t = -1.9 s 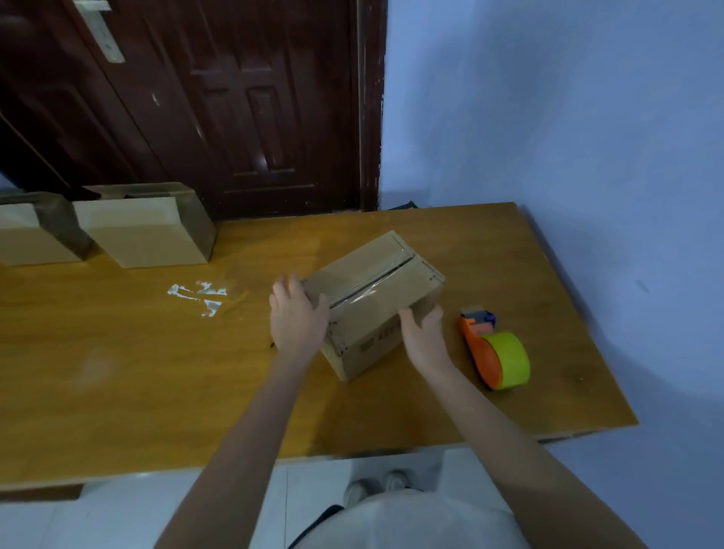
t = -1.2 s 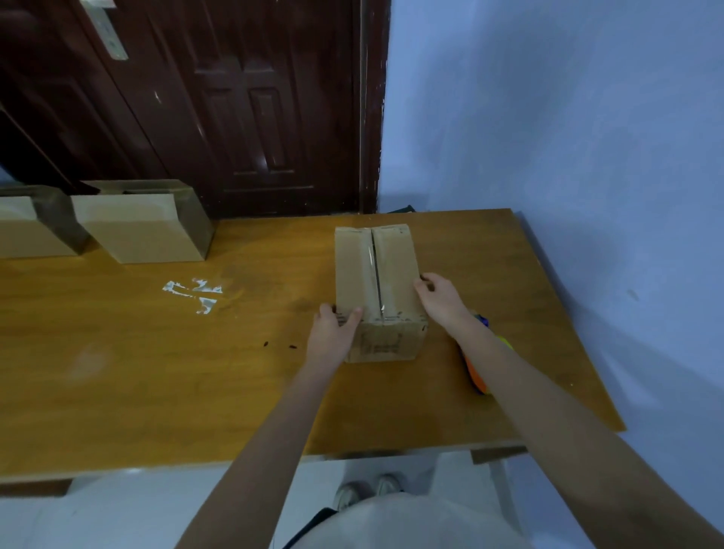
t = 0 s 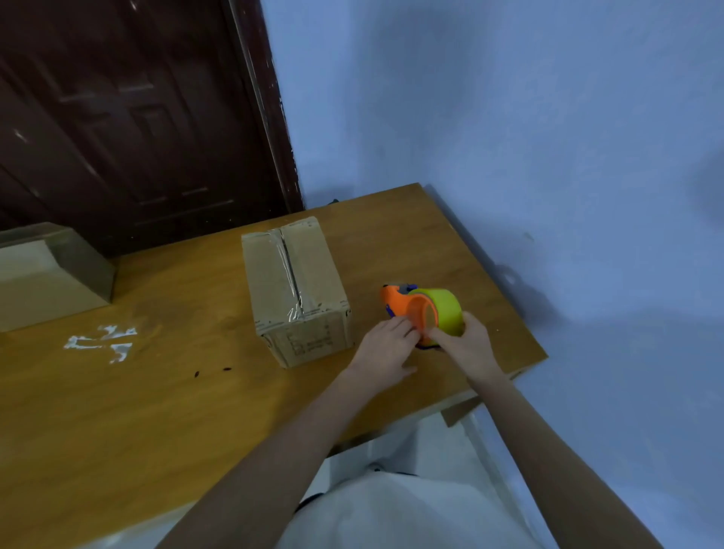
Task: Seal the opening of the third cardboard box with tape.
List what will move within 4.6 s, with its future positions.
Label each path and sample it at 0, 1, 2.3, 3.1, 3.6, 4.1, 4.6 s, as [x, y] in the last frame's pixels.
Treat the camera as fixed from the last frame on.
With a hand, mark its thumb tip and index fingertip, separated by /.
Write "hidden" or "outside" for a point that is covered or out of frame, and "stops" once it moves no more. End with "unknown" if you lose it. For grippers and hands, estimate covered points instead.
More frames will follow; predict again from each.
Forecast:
blue and orange tape dispenser with yellow-green roll: [424, 311] [377, 249] [320, 259] [342, 272] [332, 283] [313, 283] [311, 283]
left hand: [413, 365]/[417, 331] [319, 178]/[338, 194] [266, 289]/[278, 301] [227, 313]/[240, 336] [224, 314]/[225, 337] [229, 316]/[226, 336] [251, 320]/[258, 331]
right hand: [424, 330]/[437, 323] [373, 246]/[384, 214] [311, 254]/[346, 230] [332, 267]/[370, 242] [308, 292]/[335, 263] [284, 296]/[300, 270] [285, 297]/[297, 271]

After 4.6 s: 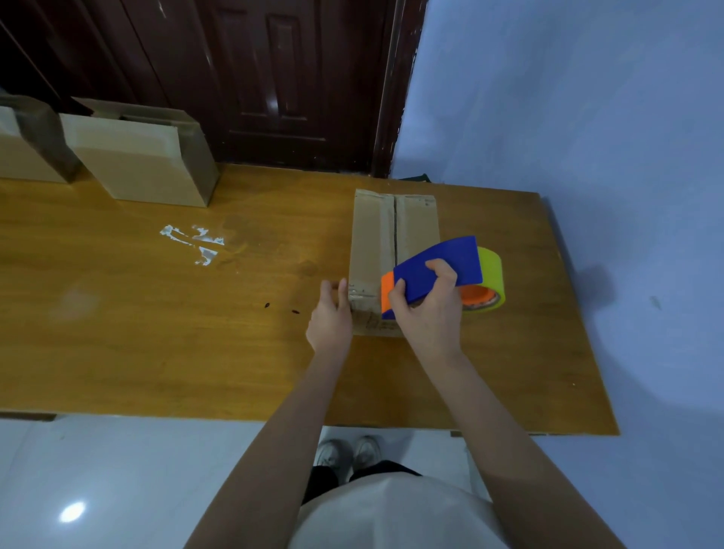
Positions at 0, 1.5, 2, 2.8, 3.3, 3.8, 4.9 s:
blue and orange tape dispenser with yellow-green roll: [442, 278] [457, 284] [519, 279] [513, 283] [503, 284] [526, 295] [484, 305]
left hand: [343, 280]/[341, 291] [362, 326]/[377, 289] [356, 314]/[374, 283] [424, 322]/[430, 280] [396, 324]/[413, 290] [392, 320]/[415, 289] [387, 324]/[415, 289]
right hand: [398, 277]/[421, 256] [431, 274]/[472, 257] [488, 267]/[535, 255] [461, 283]/[485, 266] [468, 275]/[505, 256] [494, 284]/[531, 271] [459, 289]/[490, 282]

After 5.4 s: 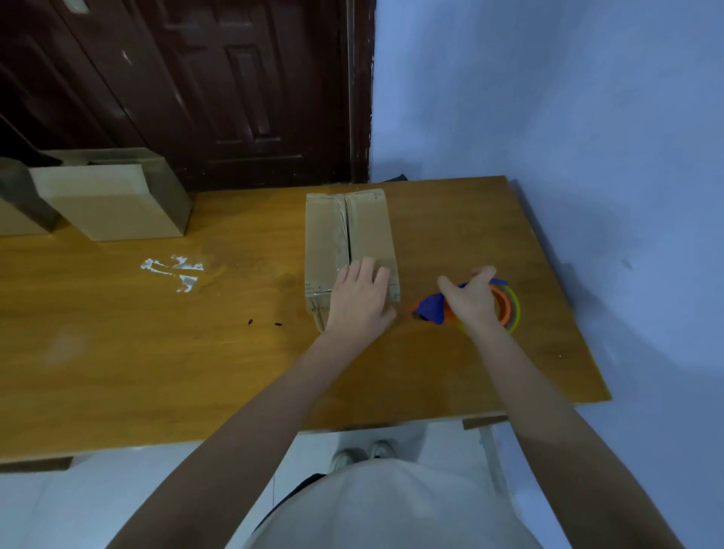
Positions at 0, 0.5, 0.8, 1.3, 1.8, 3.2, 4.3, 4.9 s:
blue and orange tape dispenser with yellow-green roll: [467, 306] [458, 322] [463, 324] [482, 330] stops
left hand: [386, 306]/[380, 280] [480, 338]/[455, 329] [475, 338]/[441, 326] [483, 323]/[471, 323] [489, 305]/[466, 313] [287, 292]/[301, 287] [322, 303]/[315, 309] [332, 288]/[329, 275]
right hand: [442, 276]/[470, 273] [466, 288]/[468, 300] [481, 292]/[460, 307] [480, 314]/[475, 324] [476, 305]/[480, 324] [410, 280]/[405, 266] [397, 301]/[401, 288] [382, 294]/[379, 280]

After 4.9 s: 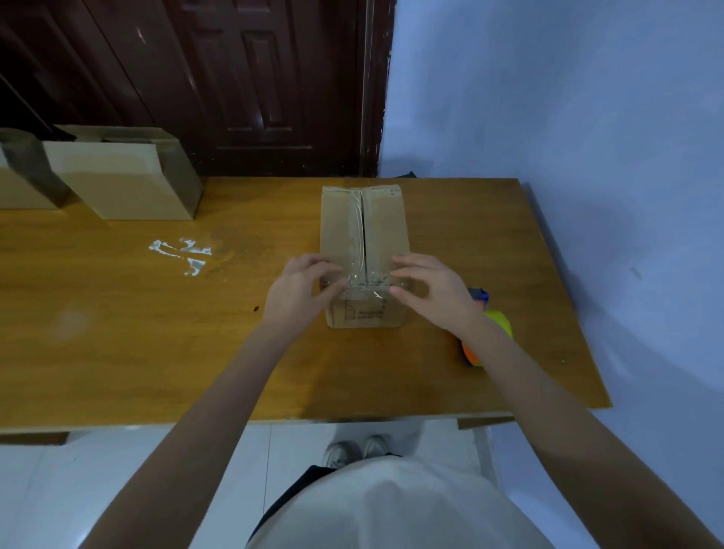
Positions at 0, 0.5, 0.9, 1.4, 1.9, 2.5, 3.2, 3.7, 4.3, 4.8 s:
closed brown cardboard box: [364, 257] [367, 258] [369, 258] [367, 259] [367, 261] [366, 262] [360, 259] [361, 234] [396, 261] [397, 256]
left hand: [343, 279]/[339, 266] [342, 289]/[335, 279] [353, 293]/[337, 284] [332, 290]/[338, 279] [345, 297]/[339, 283] [314, 283]/[326, 260] [355, 288]/[346, 295] unknown
right hand: [392, 288]/[389, 274] [401, 299]/[392, 281] [377, 298]/[390, 286] [410, 292]/[392, 278] [392, 297]/[391, 284] [405, 298]/[389, 277] [387, 200]/[393, 206] [399, 267]/[395, 269] [386, 304]/[385, 294] [458, 349]/[511, 315]

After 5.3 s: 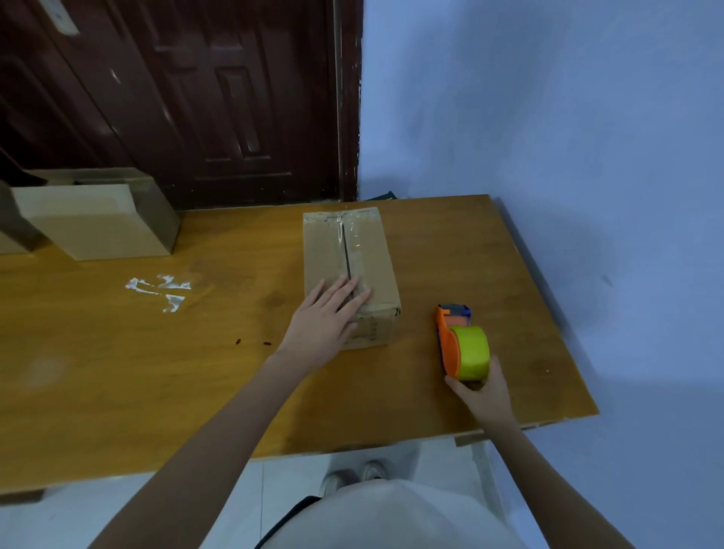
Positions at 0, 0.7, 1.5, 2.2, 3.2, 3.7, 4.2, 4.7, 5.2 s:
blue and orange tape dispenser with yellow-green roll: [463, 344] [466, 283] [425, 290] [436, 260] [426, 277] [422, 269] [438, 264] [446, 279] [416, 282]
left hand: [355, 321]/[366, 285] [457, 320]/[449, 302] [411, 194]/[432, 229] [367, 269]/[391, 277] [374, 285]/[383, 292] [357, 277]/[359, 287] [324, 295]/[329, 309] [304, 288]/[300, 308] [294, 290]/[286, 307]
right hand: [446, 377]/[470, 352] [461, 290]/[474, 282] [394, 308]/[404, 265] [418, 261]/[452, 234] [410, 274]/[448, 247] [409, 265]/[440, 246] [439, 250]/[464, 246] [433, 274]/[463, 261] [376, 286]/[396, 268]

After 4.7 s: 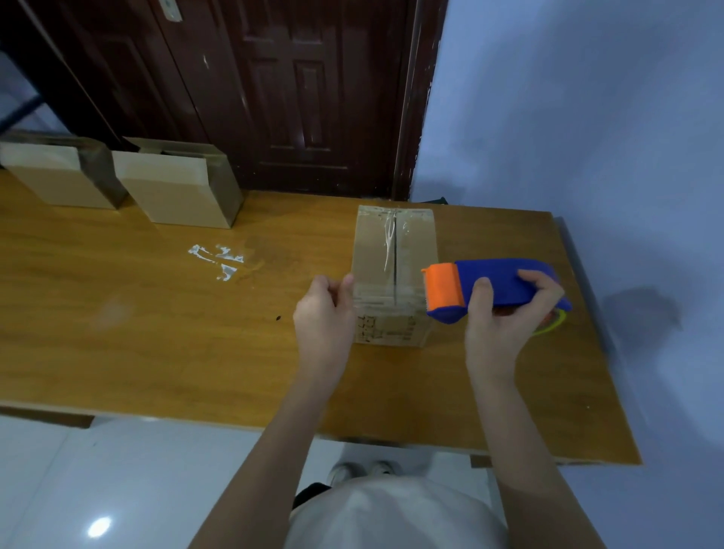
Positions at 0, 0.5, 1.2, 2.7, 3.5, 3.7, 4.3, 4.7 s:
closed brown cardboard box: [394, 275] [394, 275] [394, 275] [391, 272] [393, 274] [395, 274] [381, 274] [374, 271]
blue and orange tape dispenser with yellow-green roll: [496, 290] [463, 288] [431, 286] [438, 287] [513, 286] [510, 295] [490, 294] [482, 302]
left hand: [351, 276]/[344, 295] [340, 277]/[330, 292] [330, 282]/[319, 296] [369, 332]/[372, 298] [354, 332]/[379, 295] [359, 330]/[391, 296] [409, 326]/[421, 287] [400, 325]/[409, 298]
right hand: [482, 282]/[516, 273] [421, 285]/[444, 270] [391, 288]/[404, 270] [403, 289]/[438, 264] [469, 295]/[507, 273] [461, 306]/[494, 283] [445, 301]/[485, 271] [449, 296]/[513, 273]

